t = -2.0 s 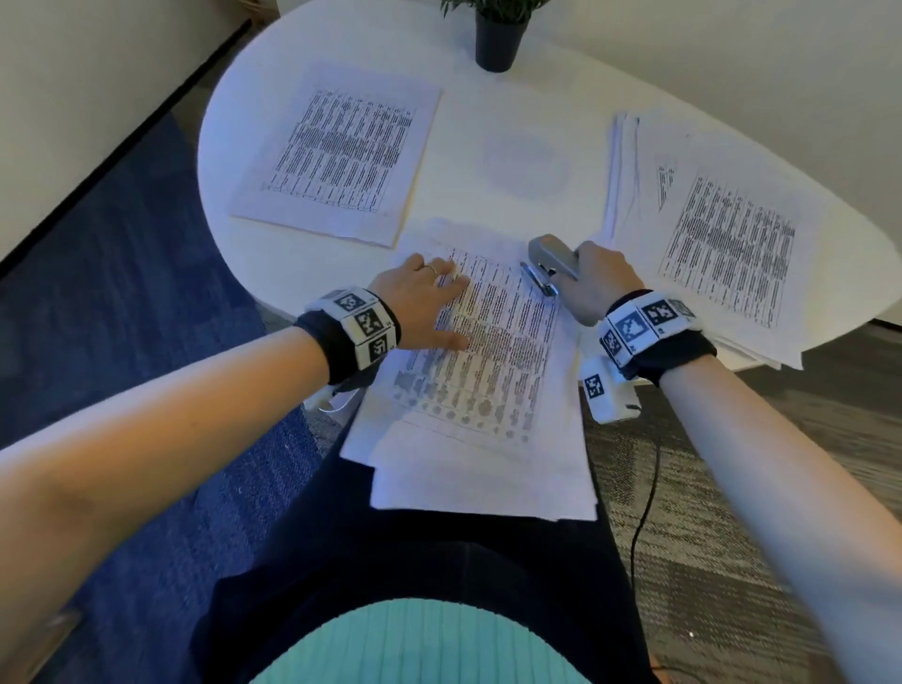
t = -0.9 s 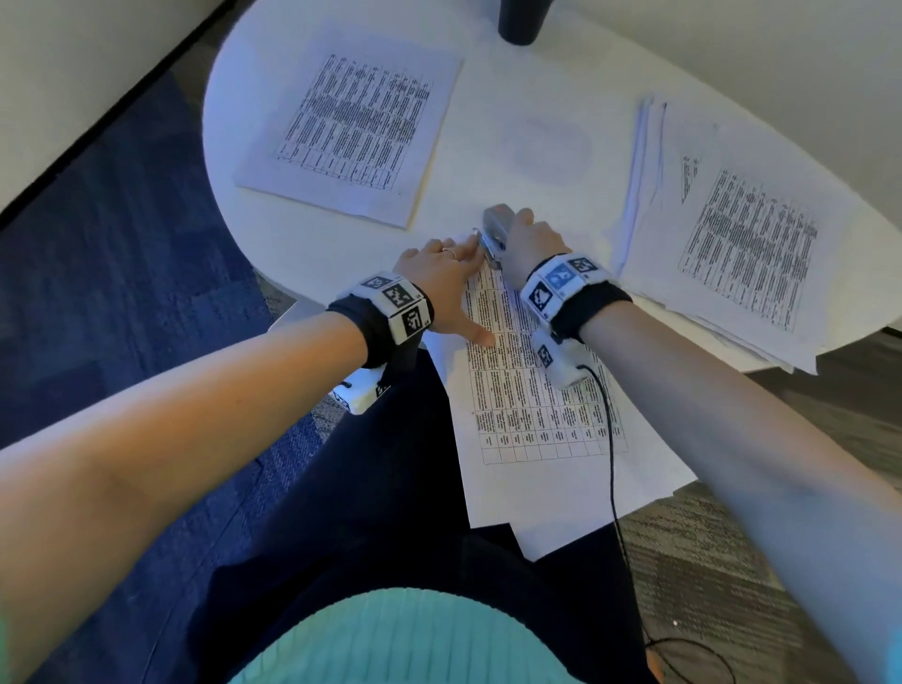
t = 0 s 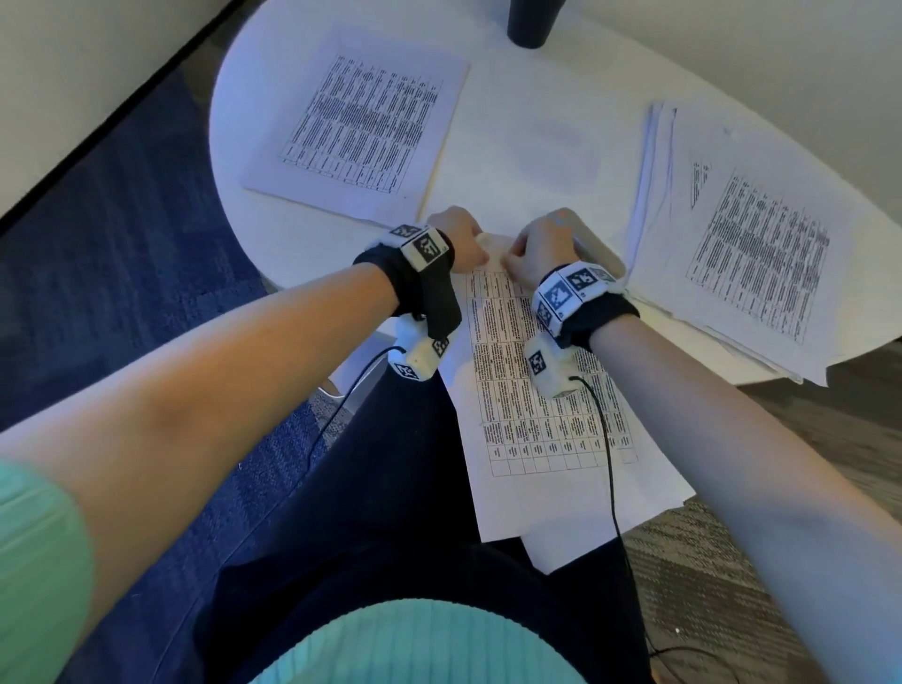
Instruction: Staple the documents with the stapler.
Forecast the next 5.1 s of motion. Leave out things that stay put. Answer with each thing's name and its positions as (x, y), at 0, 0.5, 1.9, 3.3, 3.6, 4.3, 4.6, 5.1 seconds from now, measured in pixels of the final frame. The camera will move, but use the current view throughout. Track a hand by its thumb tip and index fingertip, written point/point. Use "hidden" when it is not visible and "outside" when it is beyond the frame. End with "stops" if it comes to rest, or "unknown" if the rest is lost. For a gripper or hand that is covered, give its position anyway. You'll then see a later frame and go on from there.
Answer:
grey stapler: (592, 245) (592, 245) hidden (472, 289) (466, 283) (451, 265) (446, 254) (439, 245)
stack of printed sheets: (547, 384) (540, 375) (537, 372) (543, 381) (542, 371) (533, 362) (530, 357) (524, 350)
left hand: (482, 253)/(471, 246) (491, 222)/(486, 228) (339, 304)/(333, 334) (455, 345)/(443, 298) (452, 342)/(441, 305) (452, 337)/(441, 307) (453, 333)/(442, 302) (452, 322)/(436, 294)
right hand: (506, 254)/(512, 262) (511, 245)/(510, 248) (523, 239)/(529, 211) (478, 293)/(499, 275) (470, 291)/(494, 278) (455, 275)/(479, 262) (448, 264)/(472, 251) (440, 254)/(466, 243)

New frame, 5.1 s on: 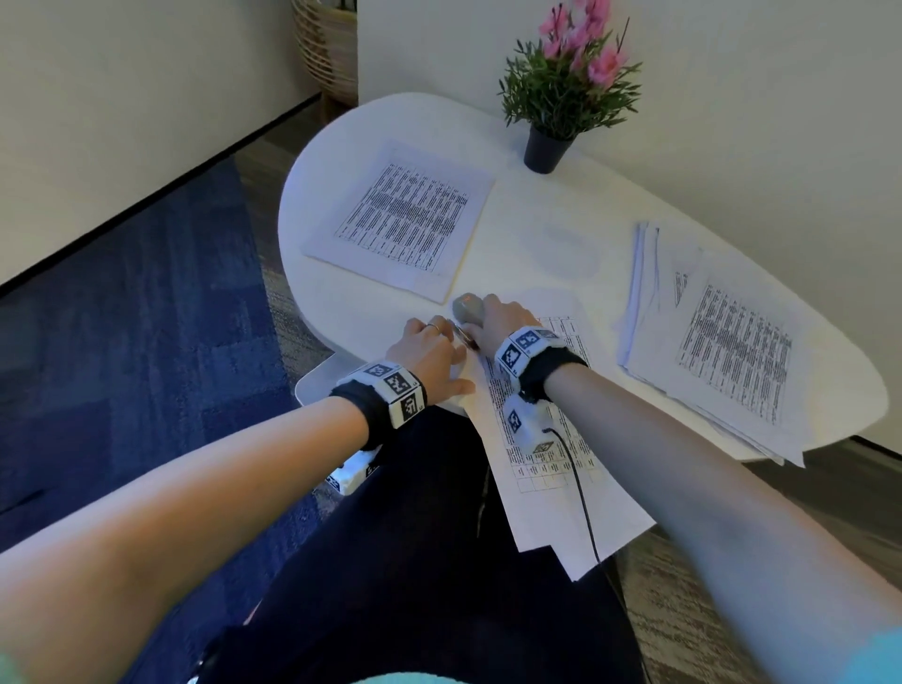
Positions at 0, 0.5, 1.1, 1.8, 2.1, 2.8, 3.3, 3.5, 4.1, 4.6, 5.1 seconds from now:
grey stapler: (471, 315) (470, 306) (482, 335) (638, 323) (681, 349) stops
stack of printed sheets: (543, 409) (545, 409) (547, 406) (547, 406) (552, 404) (554, 414) (690, 221) (666, 246) (665, 250) (631, 223) (617, 225)
left hand: (477, 381)/(461, 357) (476, 381)/(464, 352) (473, 365)/(464, 352) (335, 379)/(338, 371) (390, 380)/(390, 390) (480, 375)/(492, 354) (549, 176)/(516, 114) (564, 157)/(523, 46) (585, 138)/(526, 44) (537, 74)/(535, 42) (436, 178)/(404, 131)
right hand: (466, 324)/(488, 317) (471, 316)/(494, 310) (489, 365)/(486, 334) (641, 329)/(656, 336) (582, 375)/(611, 380) (557, 401)/(608, 377) (719, 242)/(747, 205) (704, 232)/(719, 211) (695, 233)/(731, 210) (619, 295)/(638, 273) (674, 264)/(684, 267)

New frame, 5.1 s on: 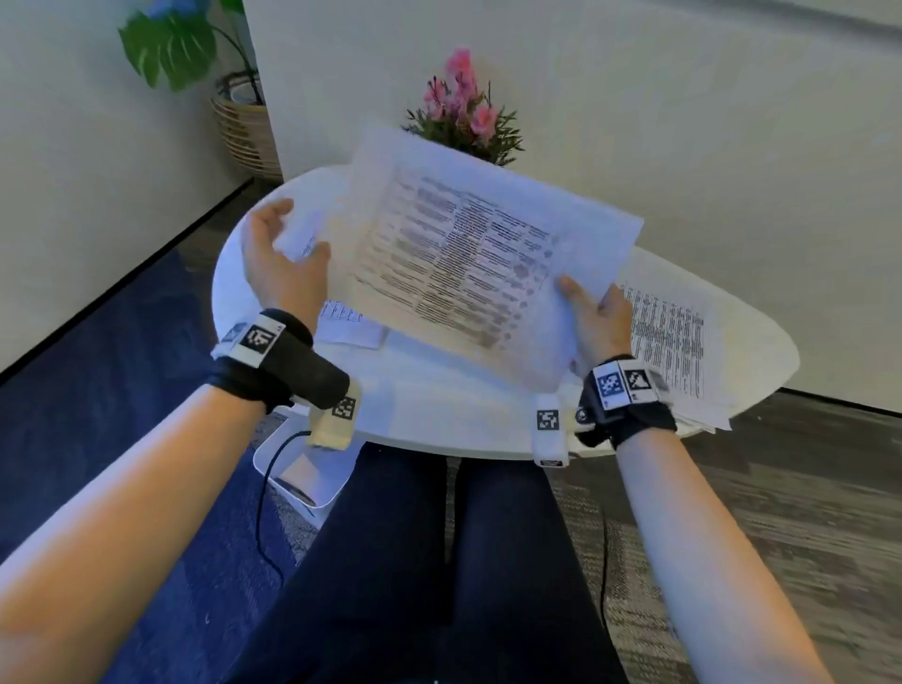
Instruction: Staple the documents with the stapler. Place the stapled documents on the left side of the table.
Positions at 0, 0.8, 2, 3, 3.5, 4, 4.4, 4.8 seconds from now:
grey stapler: (568, 347) (568, 347) (568, 347) (677, 191) (586, 176) (576, 182) (547, 276) (511, 323)
stack of printed sheets: (472, 257) (487, 257) (469, 291) (441, 358) (459, 369) (464, 385) (364, 321) (369, 257)
left hand: (332, 242)/(296, 208) (452, 239)/(435, 219) (423, 295)/(414, 305) (413, 330)/(387, 331) (443, 338)/(412, 342) (448, 347)/(420, 353) (323, 303)/(321, 309) (311, 251)/(312, 247)
right hand: (555, 276)/(565, 277) (522, 237)/(542, 217) (483, 321)/(509, 333) (638, 190)/(648, 189) (577, 141)/(560, 163) (568, 149)/(550, 189) (534, 282)/(550, 283) (501, 291)/(509, 308)

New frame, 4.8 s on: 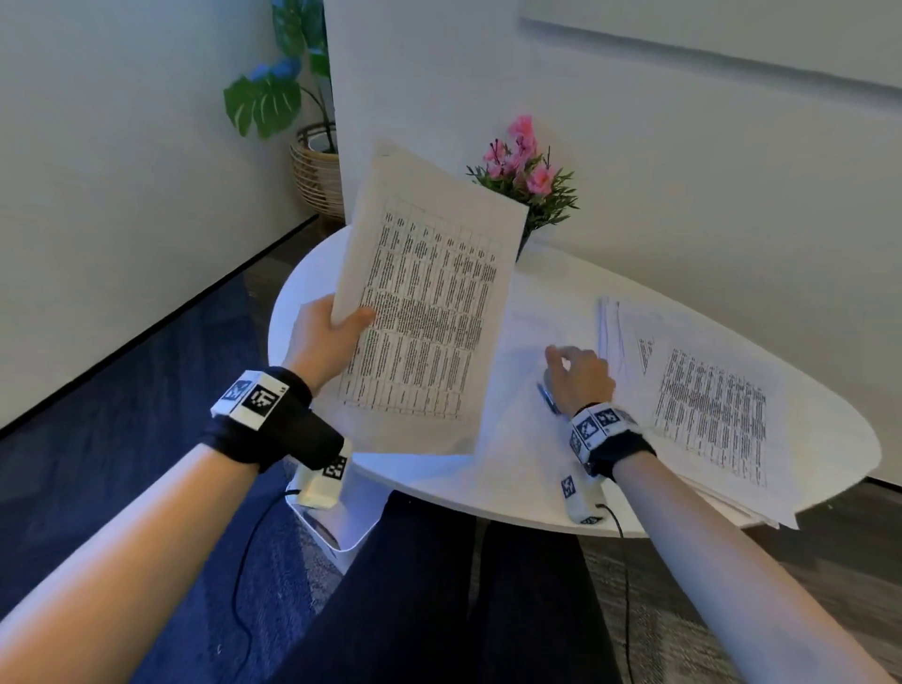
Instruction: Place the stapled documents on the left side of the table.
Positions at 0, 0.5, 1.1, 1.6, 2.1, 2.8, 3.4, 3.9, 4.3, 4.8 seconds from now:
grey stapler: (555, 384) (574, 399) (574, 399) (574, 399) (574, 399) (574, 399) (574, 399) (574, 399) (574, 399) (567, 393)
stack of printed sheets: (420, 310) (392, 280) (387, 308) (385, 310) stops
stack of printed sheets: (710, 415) (710, 415) (710, 415) (710, 415) (710, 415) (707, 406) (716, 411) (722, 376) (647, 300) (526, 279)
left hand: (367, 303)/(367, 298) (287, 344)/(291, 344) (315, 429)/(291, 396) (314, 430)/(290, 395) (315, 429)/(290, 395) (313, 430)/(289, 405) (315, 429)/(290, 406) (316, 429)/(291, 408) (454, 373)/(392, 316) (451, 291)/(456, 280)
right hand: (547, 350)/(553, 366) (475, 325)/(464, 331) (419, 368)/(417, 349) (416, 371)/(415, 361) (419, 361)/(433, 358) (691, 439)/(762, 460) (722, 456)/(783, 471) (804, 435)/(795, 423) (732, 378)/(724, 362) (562, 400)/(584, 388)

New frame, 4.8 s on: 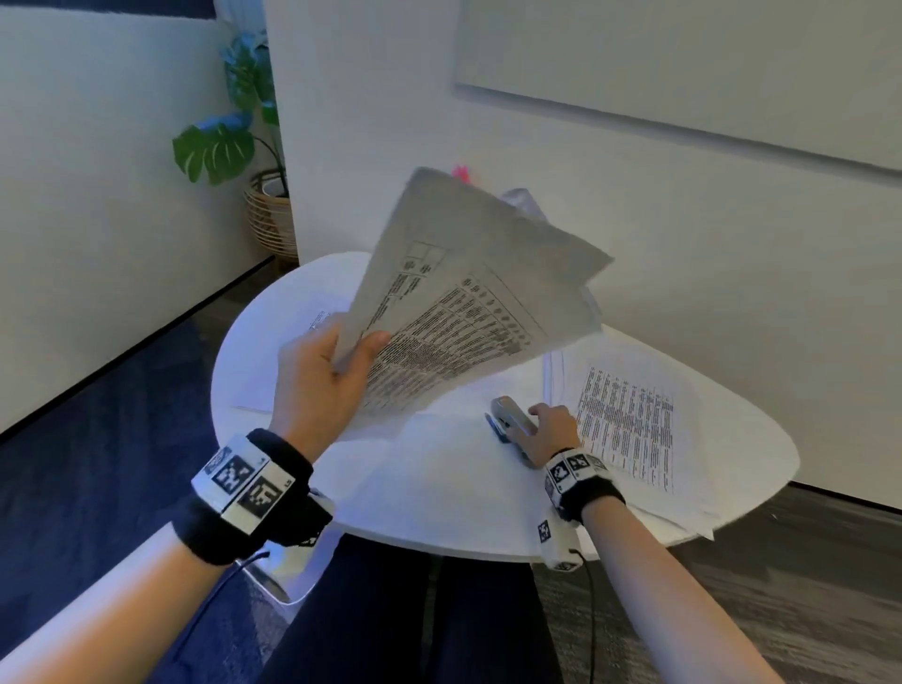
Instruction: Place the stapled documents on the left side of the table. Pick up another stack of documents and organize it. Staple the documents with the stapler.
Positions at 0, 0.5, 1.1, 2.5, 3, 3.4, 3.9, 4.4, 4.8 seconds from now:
grey stapler: (513, 422) (578, 392) (499, 464) (488, 431) (484, 423) (485, 405) (466, 430) (459, 436) (454, 422)
stack of printed sheets: (451, 317) (417, 486) (436, 589) (452, 553) stops
left hand: (380, 331)/(384, 320) (358, 429)/(355, 428) (397, 516)/(381, 463) (476, 478)/(452, 444) (474, 479)/(458, 444) (457, 479)/(453, 425) (451, 481)/(438, 432) stops
right hand: (508, 429)/(529, 416) (560, 398)/(572, 397) (493, 472)/(506, 478) (493, 436)/(505, 427) (475, 420)/(499, 421) (481, 406)/(501, 400) (469, 438)/(479, 419) (459, 435)/(477, 424) (452, 424)/(476, 412)

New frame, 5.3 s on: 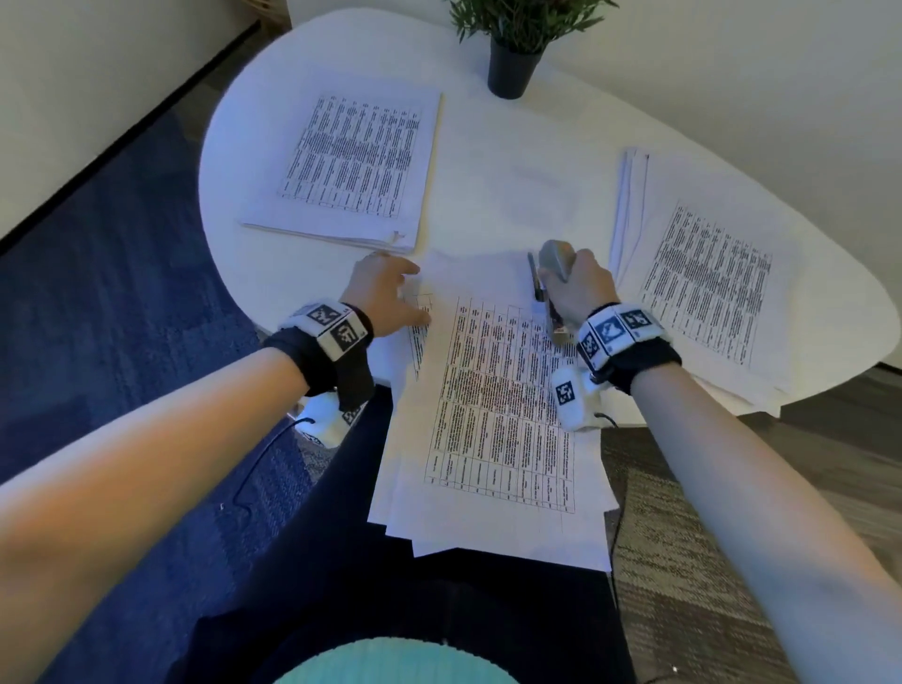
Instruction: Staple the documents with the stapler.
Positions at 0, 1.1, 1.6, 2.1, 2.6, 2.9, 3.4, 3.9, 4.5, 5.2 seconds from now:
grey stapler: (554, 275) (498, 336) (665, 304) (693, 330) (693, 330) (693, 330) (693, 330) (693, 330) (693, 330) hidden
stack of printed sheets: (500, 402) (506, 416) (506, 416) (508, 414) (492, 411) (493, 411) (627, 221) (692, 187) (697, 198) (596, 186)
left hand: (434, 315)/(412, 266) (479, 355)/(475, 347) (316, 344)/(313, 349) (336, 352)/(327, 364) (443, 343)/(423, 326) (451, 337)/(438, 335) (535, 187)/(463, 161) (587, 12)/outside (641, 58)/(610, 24) (419, 119)/(410, 102)
right hand: (544, 268)/(568, 266) (504, 365)/(485, 313) (677, 307)/(680, 315) (577, 369)/(606, 360) (519, 391)/(576, 352) (525, 381)/(550, 375) (625, 254)/(652, 244) (718, 121)/(751, 112) (697, 73)/(767, 9) (705, 190)/(748, 162)

